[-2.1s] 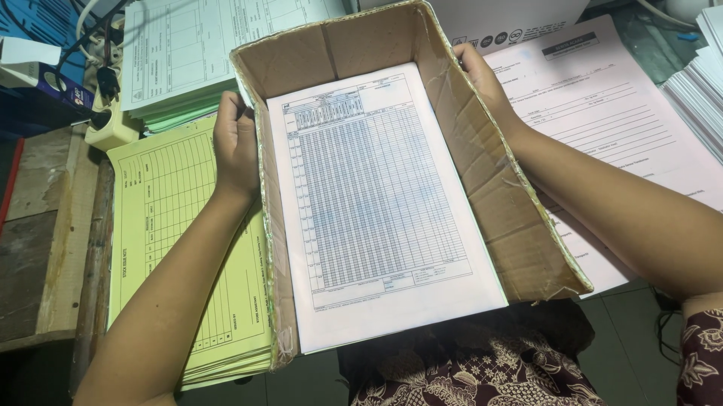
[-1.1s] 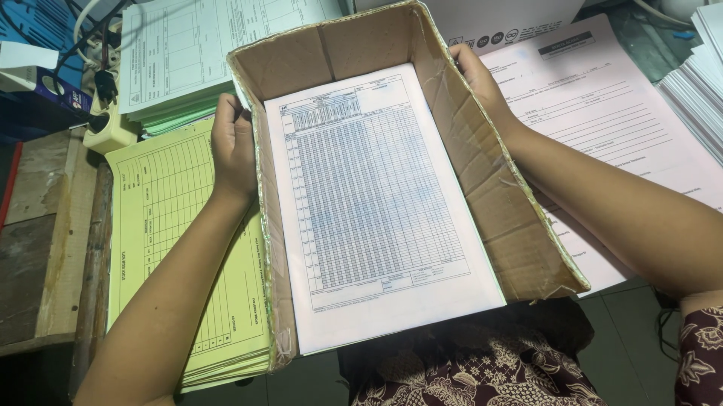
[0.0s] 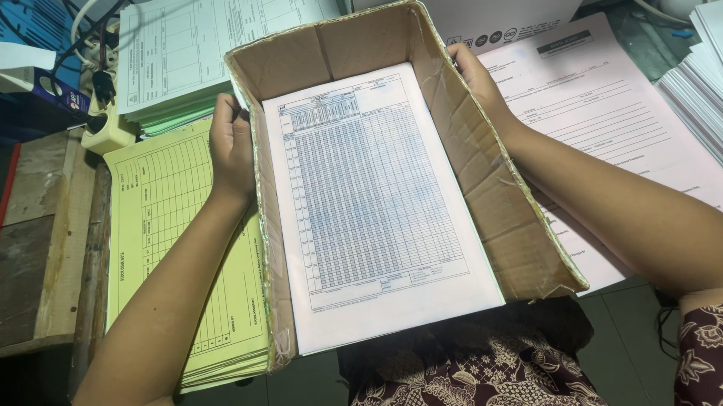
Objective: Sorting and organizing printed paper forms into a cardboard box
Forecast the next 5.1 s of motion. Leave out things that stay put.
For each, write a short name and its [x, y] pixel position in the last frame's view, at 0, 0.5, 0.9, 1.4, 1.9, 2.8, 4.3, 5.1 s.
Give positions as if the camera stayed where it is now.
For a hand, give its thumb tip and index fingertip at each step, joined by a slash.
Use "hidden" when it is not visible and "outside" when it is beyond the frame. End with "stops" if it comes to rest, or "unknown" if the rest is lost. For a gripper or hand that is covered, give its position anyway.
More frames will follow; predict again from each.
left hand: [241, 114]/[250, 120] [242, 113]/[249, 120] [241, 114]/[248, 121] [241, 114]/[249, 120] [242, 114]/[250, 120] [240, 113]/[246, 122] [242, 109]/[249, 119] [281, 119]/[274, 109]
right hand: [434, 79]/[435, 73] [435, 79]/[432, 70] [434, 76]/[433, 70] [434, 76]/[437, 71] [432, 73]/[438, 72] [431, 76]/[437, 73] [432, 71]/[436, 72] [517, 185]/[565, 188]

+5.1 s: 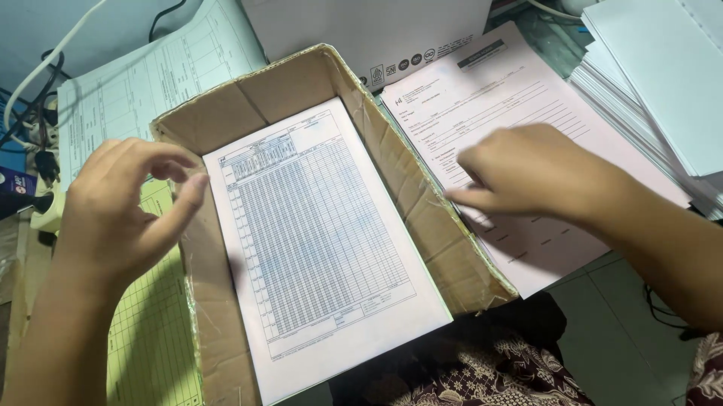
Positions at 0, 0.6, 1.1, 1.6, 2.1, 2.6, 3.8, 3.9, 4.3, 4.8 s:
pink printed form: [522, 147] [536, 148] [547, 145] [551, 142] [396, 168] [306, 229] [378, 185] [411, 154] [540, 114] [533, 153]
left hand: [202, 177]/[193, 169] [520, 201]/[494, 215] [524, 169]/[514, 168] [554, 151]/[507, 169] [317, 232]/[327, 226] [217, 311]/[231, 275] [303, 317]/[284, 241] [325, 301]/[307, 211] [496, 230]/[445, 168] [547, 219]/[467, 224]
right hand: [451, 196]/[496, 192] [494, 212]/[506, 214] [534, 203]/[557, 213] [556, 179]/[555, 165] [513, 178]/[488, 141] [369, 201]/[382, 181] [433, 104]/[426, 92] [478, 73]/[477, 72] [583, 48]/[600, 58] [548, 107]/[568, 110]

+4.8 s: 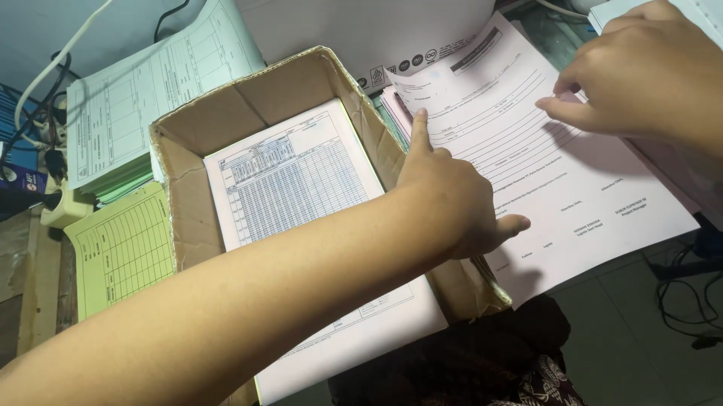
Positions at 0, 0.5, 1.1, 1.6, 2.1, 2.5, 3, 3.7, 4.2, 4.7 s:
pink printed form: [529, 152] [488, 157] stops
yellow stock issue form: [130, 265] [130, 265] [130, 265] [130, 265] [134, 315] [128, 305] [142, 341] [340, 191] [316, 222] [317, 229]
left hand: [534, 222]/[457, 224] [339, 369]/[328, 254] outside outside outside outside outside outside outside/[188, 377] [274, 402]/[196, 361]
right hand: [546, 105]/[568, 107] [536, 97]/[539, 69] [157, 280]/[125, 248] [125, 317]/[155, 290] [147, 307]/[168, 270] [168, 302]/[134, 280] [123, 317]/[101, 319] [383, 156]/[355, 169] [371, 199]/[353, 198] [381, 198]/[350, 205]

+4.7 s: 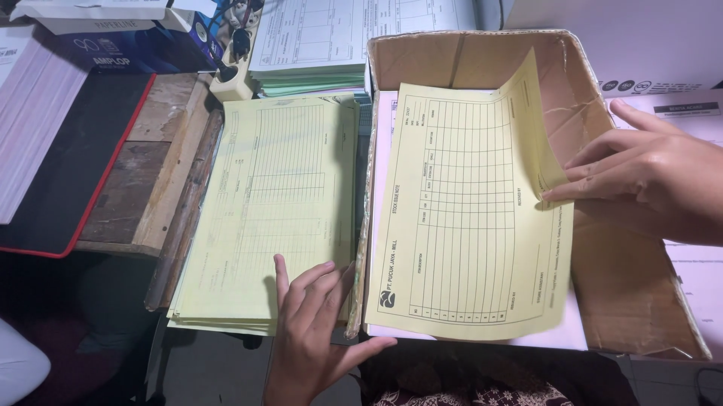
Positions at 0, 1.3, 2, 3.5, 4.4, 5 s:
left hand: [400, 342]/[347, 272] [396, 343]/[353, 279] [386, 343]/[356, 284] [373, 358]/[331, 275] [279, 133]/[260, 103] [277, 134]/[263, 97]
right hand: [582, 203]/[544, 196] [577, 189]/[530, 167] [617, 211]/[608, 141] [638, 292]/[617, 191] [636, 214]/[613, 184] [631, 210]/[609, 178]

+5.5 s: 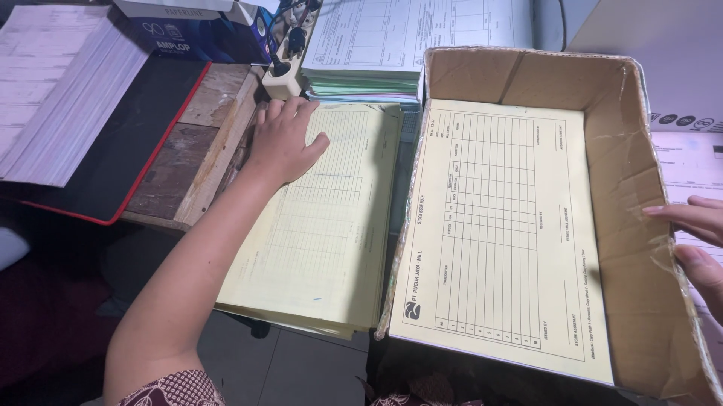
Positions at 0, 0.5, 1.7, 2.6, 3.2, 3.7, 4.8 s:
pink printed form: [695, 189] [695, 189] outside [506, 226] [500, 216] [499, 224] [499, 224]
left hand: [323, 134]/[316, 101] [332, 133]/[318, 98] [432, 339]/[433, 251] [449, 340]/[440, 341] [432, 333]/[416, 315] [407, 353]/[361, 290] [401, 339]/[370, 304]
right hand: [683, 246]/[657, 215] [687, 253]/[689, 214] [722, 219]/[713, 213] [603, 234]/[592, 206] [578, 379]/[561, 306] [721, 264]/[708, 271] [645, 333]/[677, 300]

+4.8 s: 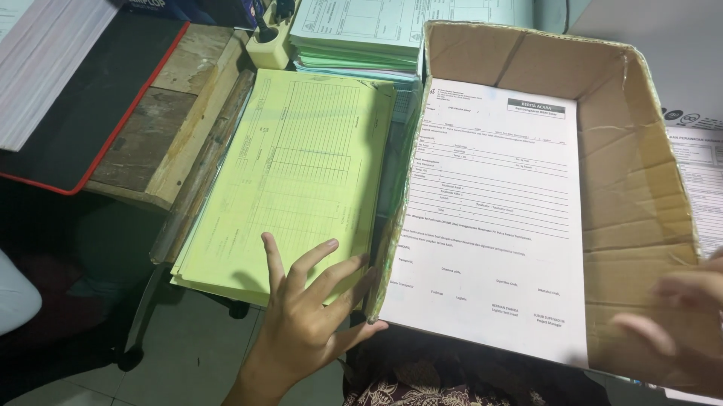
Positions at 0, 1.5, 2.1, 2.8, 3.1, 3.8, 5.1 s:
yellow form with faint table: [294, 183] [295, 179] [356, 220] [336, 219] [346, 225] [424, 212] [492, 213]
left hand: [391, 328]/[360, 291] [276, 275]/[284, 271] [363, 350]/[373, 348] [373, 318]/[363, 331] [378, 342]/[372, 353] [292, 349]/[290, 318] [406, 333]/[368, 275]
right hand: [626, 324]/[658, 293] [526, 258]/[526, 210] [450, 209]/[430, 187] [451, 243]/[410, 177] [427, 251]/[399, 243] [558, 245]/[524, 241] [565, 372]/[558, 287]

